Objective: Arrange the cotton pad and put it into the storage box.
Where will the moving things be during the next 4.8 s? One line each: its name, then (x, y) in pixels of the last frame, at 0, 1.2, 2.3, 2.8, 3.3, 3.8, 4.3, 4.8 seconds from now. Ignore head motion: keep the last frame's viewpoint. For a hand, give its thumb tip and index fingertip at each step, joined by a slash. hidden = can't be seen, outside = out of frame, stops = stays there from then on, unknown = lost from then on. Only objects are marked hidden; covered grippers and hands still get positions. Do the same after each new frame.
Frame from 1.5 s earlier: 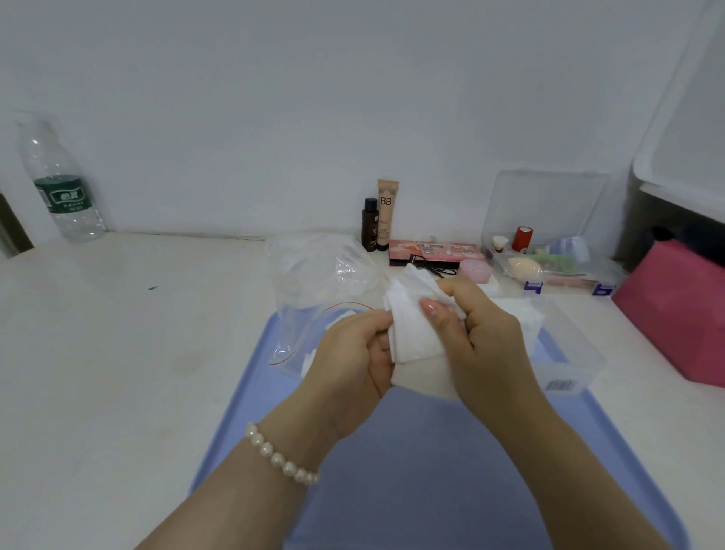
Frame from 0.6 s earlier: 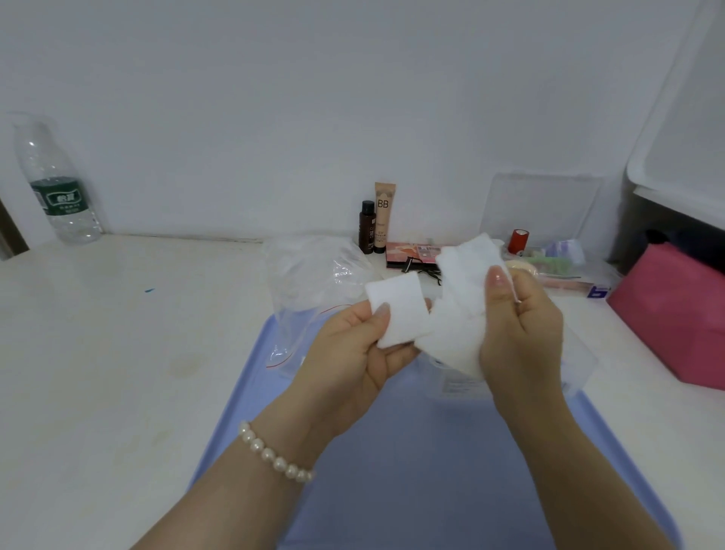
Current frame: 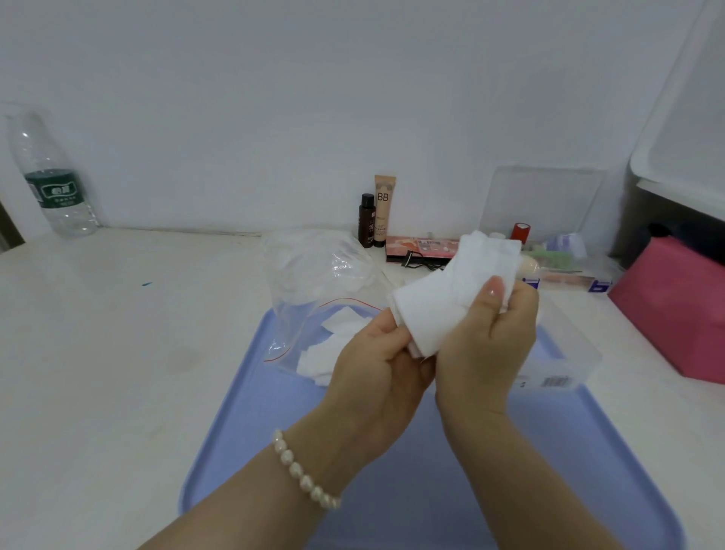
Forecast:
stack of white cotton pads: (451, 293) (408, 305) (414, 317) (431, 338) (428, 334) (419, 335) (422, 328) (425, 302)
left hand: (425, 321)/(445, 290) (379, 299)/(404, 285) (384, 296)/(412, 290) (414, 317)/(435, 311) (405, 304)/(438, 303) (415, 323)/(430, 310) (409, 309)/(431, 300) (397, 302)/(416, 286)
right hand: (502, 277)/(484, 283) (513, 261)/(504, 263) (445, 320)/(461, 331) (432, 320)/(438, 313) (427, 304)/(426, 305) (462, 260)/(446, 282) (442, 276)/(445, 295) (464, 273)/(456, 283)

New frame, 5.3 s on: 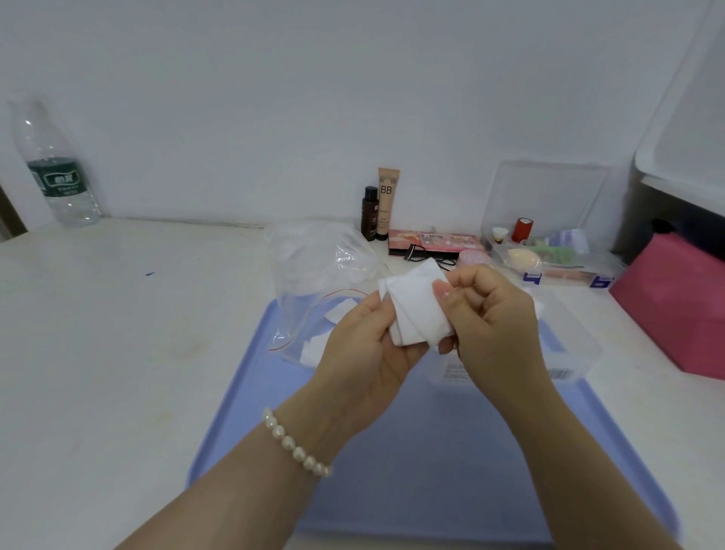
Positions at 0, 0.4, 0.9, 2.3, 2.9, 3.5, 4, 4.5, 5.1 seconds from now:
stack of white cotton pads: (416, 303) (414, 304) (419, 300) (415, 308) (560, 265) (567, 283) (546, 303) (544, 314) (549, 318)
left hand: (396, 290)/(427, 282) (393, 285)/(430, 282) (417, 298)/(434, 285) (423, 305)/(440, 291) (446, 325)/(432, 307) (453, 347)/(448, 333) (520, 318)/(525, 289) (523, 320)/(529, 287) (519, 317)/(525, 276)
right hand: (438, 280)/(436, 292) (432, 282)/(435, 297) (437, 279)/(442, 300) (450, 275)/(457, 312) (550, 252)/(580, 231) (568, 276)/(574, 255) (568, 294)/(559, 267) (570, 298)/(561, 281) (583, 266)/(568, 277)

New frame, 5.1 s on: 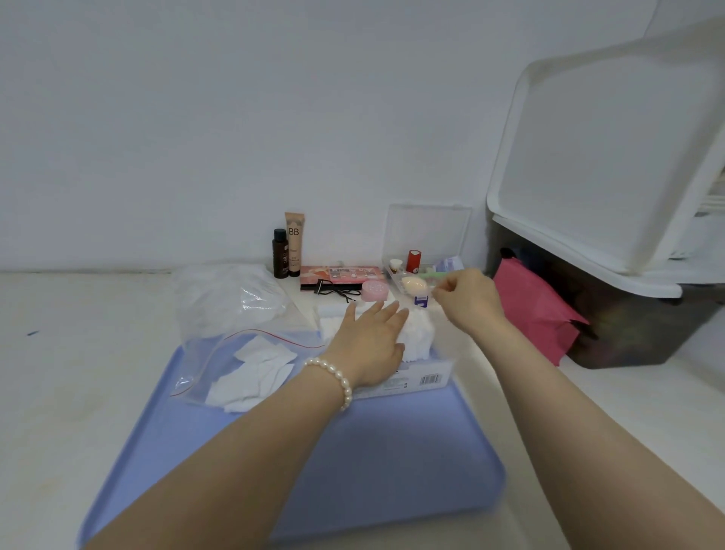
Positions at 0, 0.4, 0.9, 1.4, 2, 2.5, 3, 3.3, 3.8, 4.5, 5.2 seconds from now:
stack of white cotton pads: (249, 380) (249, 380) (255, 377) (261, 375) (255, 366) (244, 387) (236, 380) (242, 379) (259, 353) (223, 359) (331, 326)
left hand: (400, 336)/(405, 301) (345, 315)/(362, 292) (297, 351)/(310, 348) (241, 396)/(257, 386) (232, 383)/(236, 396) (196, 406)/(234, 369) (203, 401)/(232, 366) (197, 398)/(226, 370) (216, 384)/(226, 382) (208, 372)/(215, 365) (316, 315)/(336, 316)
right hand: (444, 290)/(435, 299) (430, 318)/(429, 339) (428, 313)/(423, 315) (288, 367)/(275, 370) (285, 373)/(269, 366) (274, 374)/(257, 367) (268, 370)/(240, 373) (281, 368)/(262, 371) (302, 349)/(300, 355) (297, 353)/(269, 336) (338, 326)/(346, 312)

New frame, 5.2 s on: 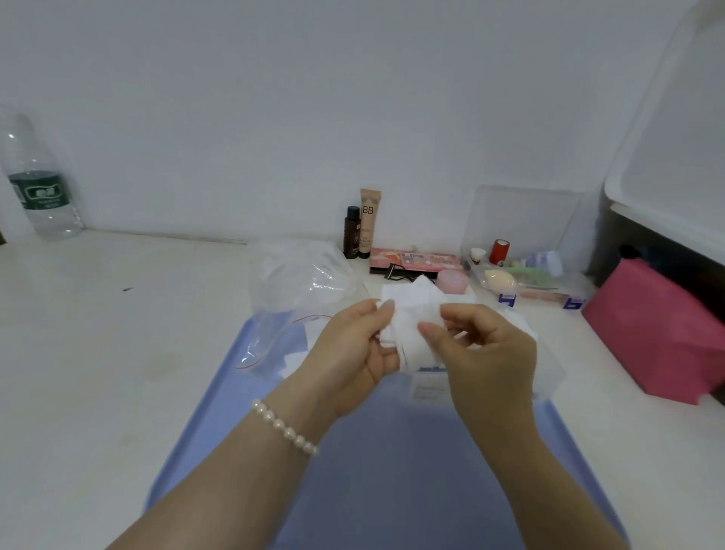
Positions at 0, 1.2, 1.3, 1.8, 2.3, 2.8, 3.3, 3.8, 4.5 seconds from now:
stack of white cotton pads: (413, 321) (421, 336) (421, 337) (419, 347) (416, 325) (390, 329) (403, 328) (412, 330) (403, 320)
left hand: (394, 305)/(417, 308) (410, 334)/(430, 323) (410, 333)/(430, 321) (410, 323)/(423, 321) (384, 308)/(404, 299) (373, 308)/(393, 307) (396, 325)/(411, 302) (376, 299)/(426, 312) (383, 308)/(407, 309)
right hand: (420, 321)/(435, 306) (423, 324)/(441, 317) (422, 324)/(442, 318) (446, 311)/(444, 323) (448, 319)/(451, 320) (489, 313)/(500, 312) (417, 335)/(419, 328) (421, 338)/(430, 345) (416, 331)/(418, 333)

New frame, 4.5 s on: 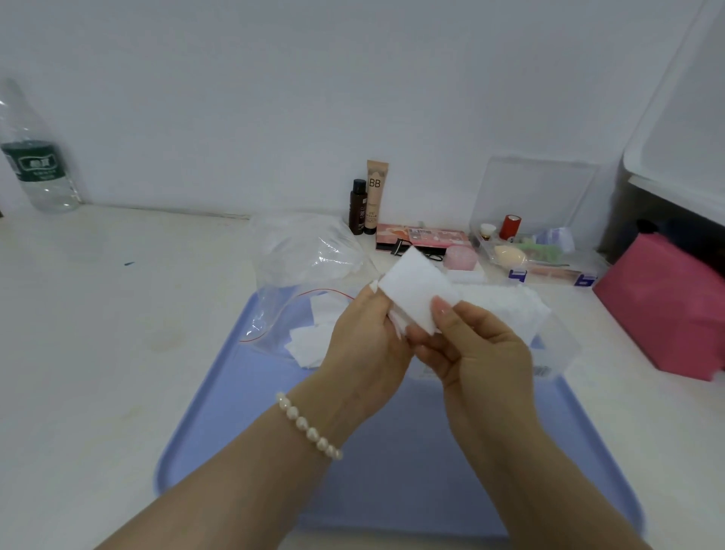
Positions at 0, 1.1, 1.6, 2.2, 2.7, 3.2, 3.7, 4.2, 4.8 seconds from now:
stack of white cotton pads: (416, 291) (460, 309) (602, 258) (581, 286) (576, 288) (560, 290) (520, 302) (515, 300) (509, 297)
left hand: (395, 280)/(418, 281) (472, 302)/(489, 290) (549, 313)/(547, 277) (537, 326)/(526, 293) (516, 305)/(532, 299) (508, 313)/(511, 301) (489, 331)/(488, 312) (495, 332)/(488, 305) (517, 336)/(496, 278)
right hand: (431, 302)/(432, 304) (454, 281)/(465, 270) (610, 248)/(609, 255) (591, 275)/(589, 282) (593, 275)/(588, 281) (554, 288)/(585, 292) (523, 302)/(538, 290) (505, 307)/(508, 283) (513, 293)/(516, 301)

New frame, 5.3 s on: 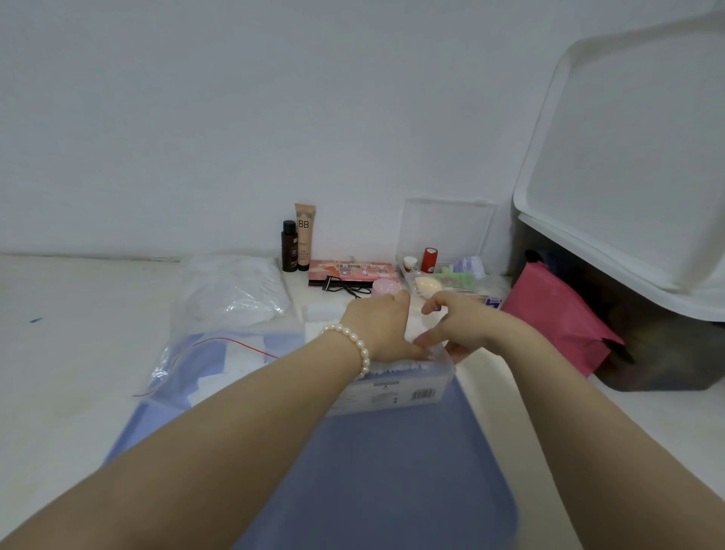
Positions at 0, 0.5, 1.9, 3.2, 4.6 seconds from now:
small bunch of white cotton pads: (229, 372) (229, 372) (277, 381) (330, 351) (346, 398)
left hand: (436, 348)/(402, 301) (342, 327)/(341, 297) (237, 367)/(221, 387) (341, 336)/(369, 335) (357, 382)/(382, 371)
right hand: (418, 347)/(423, 318) (422, 351)/(424, 308) (272, 377)/(269, 345) (350, 330)/(340, 320) (345, 343)/(362, 339)

